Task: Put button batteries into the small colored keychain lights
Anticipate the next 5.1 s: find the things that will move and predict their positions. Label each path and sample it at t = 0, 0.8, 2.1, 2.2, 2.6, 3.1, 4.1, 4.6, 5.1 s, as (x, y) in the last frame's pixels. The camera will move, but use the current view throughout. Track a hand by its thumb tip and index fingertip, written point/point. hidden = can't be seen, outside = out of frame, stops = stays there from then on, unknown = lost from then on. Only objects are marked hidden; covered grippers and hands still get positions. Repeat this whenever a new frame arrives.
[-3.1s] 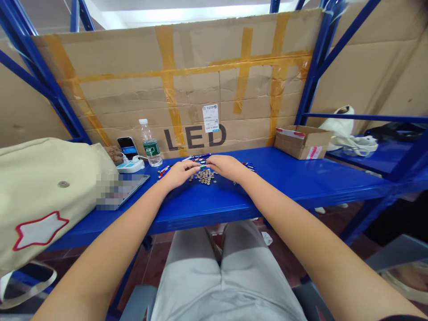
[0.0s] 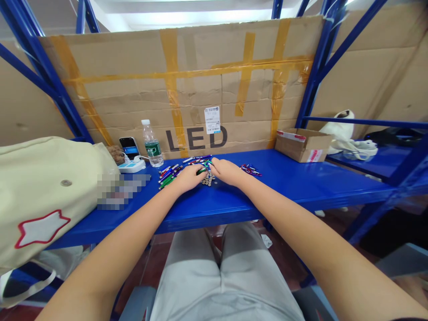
black keychain light: (201, 171) (201, 168) (193, 159) (193, 166) (200, 168) stops
left hand: (207, 171)/(203, 177) (207, 169)/(205, 170) (196, 163)/(195, 161) (198, 168)/(198, 166) (203, 172)/(204, 171) (202, 168)/(203, 166) stops
right hand: (210, 167)/(213, 167) (210, 169)/(212, 170) (219, 175)/(217, 174) (218, 174)/(217, 174) (211, 164)/(209, 165) (212, 163)/(209, 161) (212, 171)/(211, 171) (209, 167)/(206, 166) (209, 171)/(205, 171)

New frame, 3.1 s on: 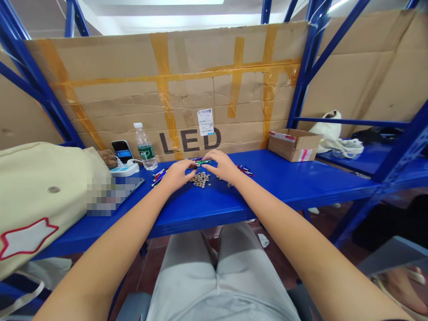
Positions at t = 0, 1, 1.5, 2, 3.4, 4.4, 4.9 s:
left hand: (196, 171)/(197, 169) (195, 173)/(198, 169) (196, 173)/(199, 169) (194, 171)/(197, 169) (190, 169)/(194, 167) stops
right hand: (205, 165)/(202, 163) (205, 173)/(205, 173) (202, 169)/(199, 169) (201, 173)/(197, 173) (206, 171)/(204, 170) (199, 177)/(198, 176) (200, 172)/(197, 171)

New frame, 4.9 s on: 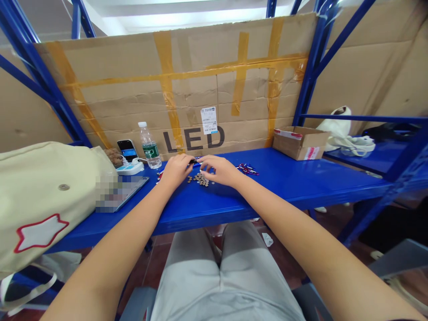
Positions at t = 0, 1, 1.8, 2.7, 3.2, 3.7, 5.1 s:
black keychain light: (191, 162) (193, 163) (196, 166) (200, 174) (198, 172) (194, 167) (197, 169)
left hand: (193, 164)/(195, 161) (195, 168)/(195, 164) (200, 171)/(198, 168) (204, 178)/(206, 174) (202, 177)/(205, 172) (198, 170)/(197, 167) (201, 175)/(201, 170)
right hand: (204, 171)/(201, 170) (209, 173)/(207, 171) (216, 181)/(218, 182) (207, 168)/(210, 170) (213, 169)/(207, 170) (209, 181)/(206, 180) (222, 172)/(224, 173)

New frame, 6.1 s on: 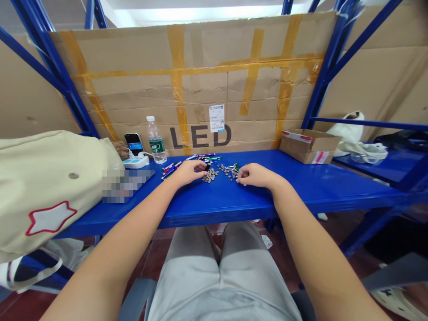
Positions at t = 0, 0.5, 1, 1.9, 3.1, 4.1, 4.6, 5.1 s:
black keychain light: (205, 168) (205, 165) (204, 163) (206, 161) (208, 163) (198, 161) stops
green keychain light cap: (239, 175) (210, 159) (209, 160) (210, 159) (211, 163) hidden hidden hidden
left hand: (207, 173)/(208, 168) (206, 170)/(208, 166) (206, 167)/(208, 163) (208, 160)/(207, 169) (210, 162)/(204, 173) (201, 155)/(202, 158) (206, 164)/(201, 161) (204, 161)/(203, 161)
right hand: (239, 181)/(240, 182) (213, 158)/(215, 160) (212, 159)/(214, 163) (213, 159)/(217, 164) (212, 163)/(215, 170) (247, 163)/(248, 164) (251, 167)/(251, 166) unknown

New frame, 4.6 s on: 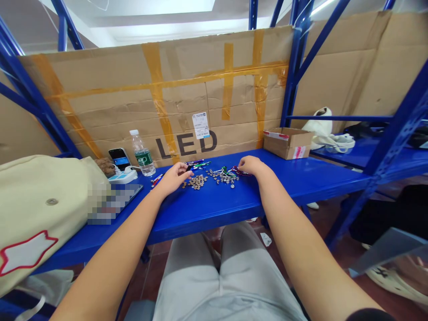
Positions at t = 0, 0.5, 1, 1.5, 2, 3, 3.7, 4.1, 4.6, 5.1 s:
left hand: (193, 172)/(188, 169) (191, 170)/(190, 170) (192, 171)/(191, 170) (196, 174)/(194, 174) (194, 171)/(192, 173) (195, 169)/(192, 175) (197, 174)/(195, 179) (194, 173)/(191, 170) (188, 165)/(187, 163) (177, 180)/(175, 182)

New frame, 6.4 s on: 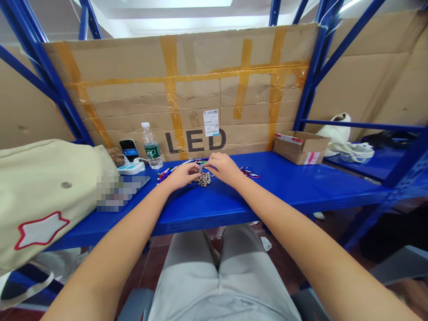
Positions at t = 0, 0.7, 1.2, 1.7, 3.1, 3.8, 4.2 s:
silver keychain light: (199, 169) (197, 168) (197, 170) (191, 166) (196, 167) (191, 166) (194, 167)
left hand: (203, 176)/(203, 173) (198, 172)/(199, 170) (192, 169)/(197, 170) (191, 169)/(194, 165) (198, 171)/(200, 167) (194, 171)/(191, 170) (195, 173)/(194, 171)
right hand: (206, 167)/(204, 167) (215, 180)/(210, 179) (217, 175)/(211, 176) (205, 177)/(201, 179) (210, 163)/(207, 161) (211, 183)/(208, 183) (211, 180)/(209, 182)

